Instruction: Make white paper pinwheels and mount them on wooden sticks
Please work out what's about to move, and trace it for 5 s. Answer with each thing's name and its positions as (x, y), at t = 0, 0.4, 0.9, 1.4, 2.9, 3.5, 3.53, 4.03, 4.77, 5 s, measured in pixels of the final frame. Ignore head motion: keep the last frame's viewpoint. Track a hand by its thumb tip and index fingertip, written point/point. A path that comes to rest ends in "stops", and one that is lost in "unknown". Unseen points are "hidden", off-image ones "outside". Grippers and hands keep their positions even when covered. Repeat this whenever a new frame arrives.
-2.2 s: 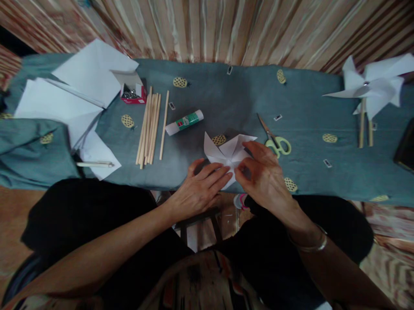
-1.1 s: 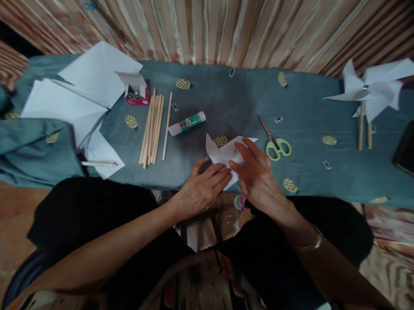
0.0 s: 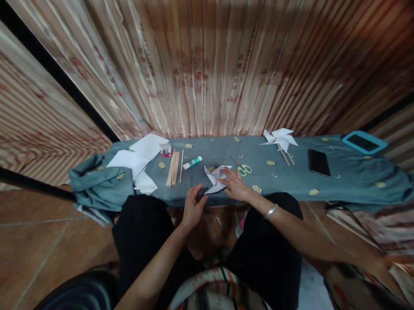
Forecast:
white paper pinwheel: (217, 179) (216, 179) (214, 178) (210, 177) (210, 173) (213, 176) (213, 177) (212, 176) (200, 166) (183, 153)
left hand: (206, 196)/(204, 185) (206, 198)/(206, 195) (209, 173)/(216, 176) (214, 175)/(214, 175) (210, 173)/(209, 174) (214, 177)/(212, 176) (214, 177)/(212, 176) (213, 178)/(212, 176) (200, 168)/(198, 166) (183, 155)/(181, 154)
right hand: (227, 189)/(217, 181) (224, 184)/(217, 181) (223, 183)/(214, 180) (221, 185)/(211, 176) (224, 174)/(230, 158) (214, 176)/(214, 170) (214, 177)/(214, 171) (212, 177)/(215, 171) (217, 170)/(218, 171) (205, 168)/(205, 168)

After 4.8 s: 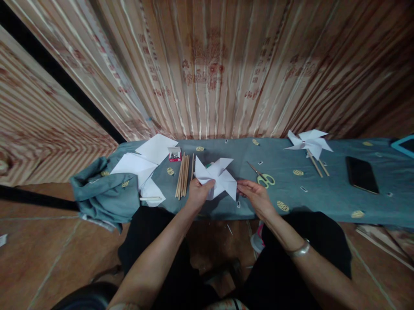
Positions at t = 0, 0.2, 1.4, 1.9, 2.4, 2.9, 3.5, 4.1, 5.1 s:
white paper pinwheel: (215, 178) (196, 163) (145, 152) (149, 152) (146, 152) (179, 157) (200, 168) (206, 170) (231, 176)
left hand: (216, 181)/(214, 178) (196, 165)/(193, 163) (147, 155)/(143, 151) (151, 154)/(148, 151) (149, 154)/(145, 150) (180, 158)/(176, 157) (202, 169)/(198, 166) (207, 170)/(203, 169) (234, 177)/(230, 178)
right hand: (237, 185)/(236, 184) (222, 181)/(221, 180) unknown

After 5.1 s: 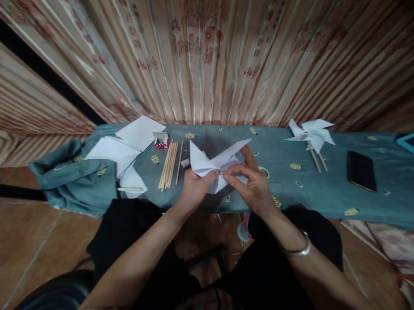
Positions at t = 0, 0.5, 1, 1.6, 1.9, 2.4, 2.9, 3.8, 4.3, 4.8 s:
white paper pinwheel: (218, 169) (214, 170) (215, 171) (215, 170) (215, 171) (214, 174) (212, 176) (217, 180) (213, 180) (213, 182)
small metal thumbtack: (222, 172) (217, 172) (217, 173) (218, 173) (218, 173) (216, 176) (213, 177) (217, 181) hidden hidden
left hand: (222, 170)/(218, 171) (217, 172)/(214, 170) (218, 173)/(214, 173) (218, 173)/(214, 173) (218, 174)/(214, 174) (218, 175)/(215, 172) (216, 177)/(213, 174) (218, 182)/(216, 175) (217, 182)/(212, 177) (214, 182)/(212, 179)
right hand: (226, 176)/(225, 177) (222, 175)/(221, 178) (221, 175)/(220, 177) (221, 175)/(220, 176) (220, 175)/(220, 176) (220, 177)/(219, 176) (218, 178)/(215, 173) (222, 181)/(218, 176) (214, 184)/(212, 179) (214, 184)/(215, 179)

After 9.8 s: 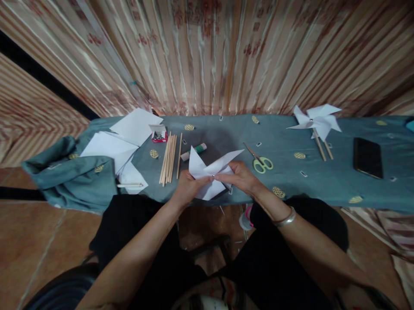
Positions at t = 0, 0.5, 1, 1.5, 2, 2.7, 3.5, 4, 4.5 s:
white paper pinwheel: (213, 175) (213, 173) (214, 176) (204, 163) (212, 170) (213, 176) (216, 168) (221, 167) (229, 189)
wooden stick: (179, 156) (179, 156) (179, 156) (179, 156) (179, 156) (179, 156) (179, 156) (177, 157) (209, 173)
small metal thumbtack: (213, 177) (214, 174) (215, 178) (204, 164) (216, 171) hidden hidden hidden hidden
left hand: (216, 178)/(213, 171) (215, 175)/(211, 171) (216, 180)/(213, 174) (206, 165)/(199, 155) (214, 174)/(209, 170) (215, 178)/(209, 174) (204, 176)/(202, 158) (180, 146)/(182, 143) (214, 164)/(214, 161)
right hand: (213, 178)/(212, 173) (214, 177)/(212, 172) (215, 180)/(212, 177) (230, 154)/(230, 146) (219, 174)/(215, 165) (216, 181)/(213, 175) (222, 172)/(218, 167) (225, 171)/(221, 167) (240, 190)/(235, 191)

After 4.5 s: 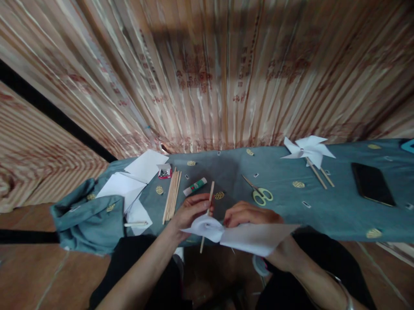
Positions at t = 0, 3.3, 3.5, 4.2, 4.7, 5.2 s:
white paper pinwheel: (223, 232) (222, 210) (224, 201) (211, 216) (206, 213) (209, 209)
wooden stick: (207, 215) (208, 229) (206, 234) (199, 268) (195, 262) (201, 257)
small metal thumbtack: hidden (226, 211) (225, 200) hidden hidden hidden
left hand: (213, 204)/(214, 199) (220, 222)/(216, 219) (220, 214)/(217, 215) (211, 234)/(209, 231) (208, 229)/(205, 223) (213, 229)/(214, 230)
right hand: (232, 234)/(229, 234) (229, 212)/(227, 210) (226, 201)/(223, 198) (210, 217)/(211, 212) (205, 211)/(207, 208) (206, 210)/(209, 207)

